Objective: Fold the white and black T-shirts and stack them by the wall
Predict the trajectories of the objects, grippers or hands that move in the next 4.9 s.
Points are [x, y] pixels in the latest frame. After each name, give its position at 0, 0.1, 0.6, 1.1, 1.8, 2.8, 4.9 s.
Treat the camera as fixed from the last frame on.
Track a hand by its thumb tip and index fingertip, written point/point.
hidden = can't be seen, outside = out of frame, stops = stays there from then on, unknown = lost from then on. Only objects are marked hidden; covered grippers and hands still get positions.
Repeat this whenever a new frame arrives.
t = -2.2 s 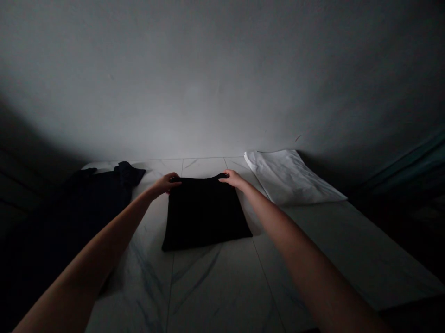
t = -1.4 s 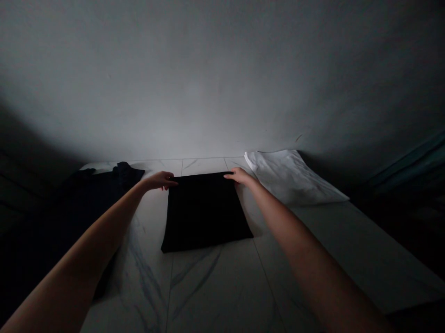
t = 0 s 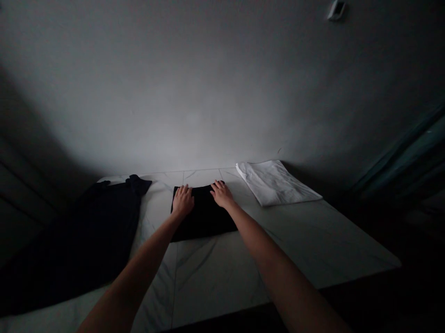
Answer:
left hand: [190, 197]/[191, 189] [194, 198]/[190, 189] [193, 197]/[184, 189] [193, 197]/[184, 189] [191, 198]/[183, 189] [194, 228]/[188, 214] [195, 230]/[196, 215]
right hand: [212, 192]/[212, 186] [211, 193]/[213, 185] [222, 185]/[228, 188] [223, 181]/[224, 179] [208, 196]/[212, 187] [220, 221]/[224, 208] [211, 227]/[218, 210]

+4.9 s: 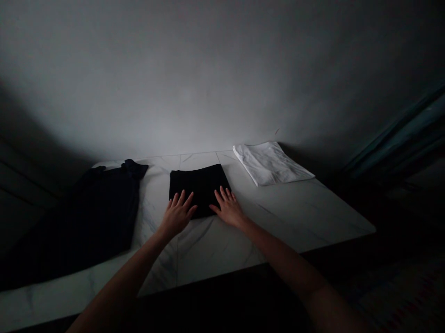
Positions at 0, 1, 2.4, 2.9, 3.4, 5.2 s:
folded black T-shirt: [200, 191] [199, 196] [266, 150] [264, 153] [266, 159] [266, 159]
dark navy T-shirt: [83, 225] [83, 225] [83, 225] [83, 225] [83, 225] [68, 231]
left hand: [194, 209]/[194, 196] [180, 179]/[175, 184] unknown
right hand: [209, 206]/[215, 191] [216, 177]/[221, 177] [281, 144]/[278, 145] [282, 156]/[282, 157] [265, 151]/[266, 146] [199, 211]/[198, 201]

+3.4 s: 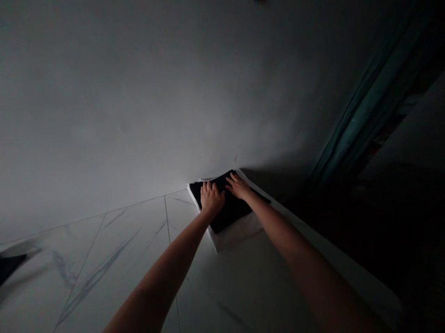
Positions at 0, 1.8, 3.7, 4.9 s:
dark navy T-shirt: [8, 267] hidden outside [36, 251]
left hand: [220, 193]/[212, 185] outside unknown
right hand: [227, 187]/[227, 179] outside/[111, 324] [63, 259]/[103, 247] [98, 92]/[96, 90]

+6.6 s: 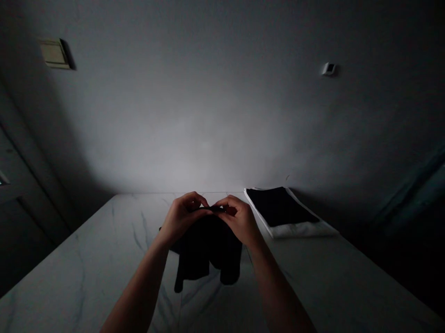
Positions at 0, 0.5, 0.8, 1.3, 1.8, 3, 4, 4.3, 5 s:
dark navy T-shirt: [207, 246] [206, 234] [205, 235] [210, 244] [212, 234] [210, 198] [210, 259] [202, 311] [204, 262]
left hand: [211, 213]/[206, 209] [208, 212]/[201, 207] [207, 204]/[207, 206] [225, 234]/[226, 218] [211, 207]/[211, 207] [154, 146]/[148, 143] unknown
right hand: [213, 210]/[213, 211] [216, 209]/[214, 209] [211, 210]/[215, 213] [230, 191]/[229, 194] [215, 209]/[218, 209] [256, 117]/[255, 121] [362, 200]/[348, 201] [295, 158]/[288, 165] [227, 208]/[227, 209]

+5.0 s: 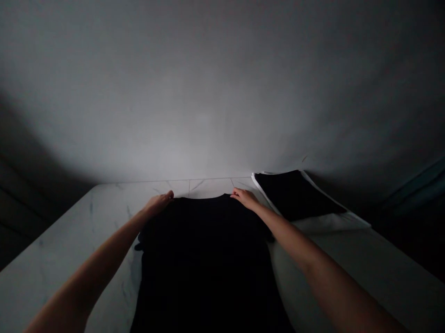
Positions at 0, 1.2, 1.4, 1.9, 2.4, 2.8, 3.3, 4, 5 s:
dark navy T-shirt: [207, 268] [204, 273] [204, 277] [200, 261] [199, 261] [202, 269] stops
left hand: [172, 201]/[172, 200] [159, 201]/[149, 204] [159, 195]/[154, 198] [160, 192]/[156, 192] [150, 197]/[149, 196] [177, 205]/[181, 198] [187, 237]/[193, 222] [183, 282]/[185, 254] outside/[158, 314]
right hand: [232, 197]/[232, 198] [250, 197]/[254, 197] [255, 196]/[255, 194] [185, 202]/[183, 196] [177, 199]/[177, 191] [165, 237]/[169, 220] [201, 263]/[194, 242] [228, 264]/[233, 240] [261, 309]/[256, 282]

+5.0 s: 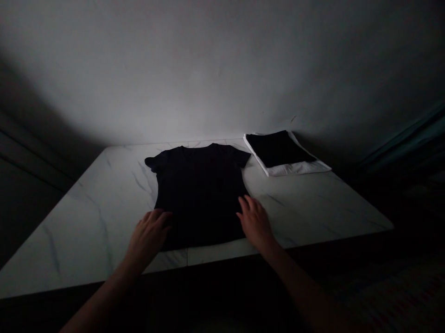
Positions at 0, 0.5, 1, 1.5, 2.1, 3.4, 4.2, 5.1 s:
left hand: [168, 225]/[173, 215] [180, 258]/[199, 252] [186, 173]/[179, 165] [178, 159]/[175, 153] [182, 153]/[179, 146] [155, 162]/[149, 163] [150, 158]/[148, 158] [142, 162]/[144, 157]
right hand: [237, 211]/[236, 200] [218, 219]/[209, 220] [214, 170]/[221, 162] [211, 152]/[217, 147] [203, 150]/[205, 146] [243, 149]/[244, 148] [158, 172]/[152, 171] [162, 160]/[159, 159]

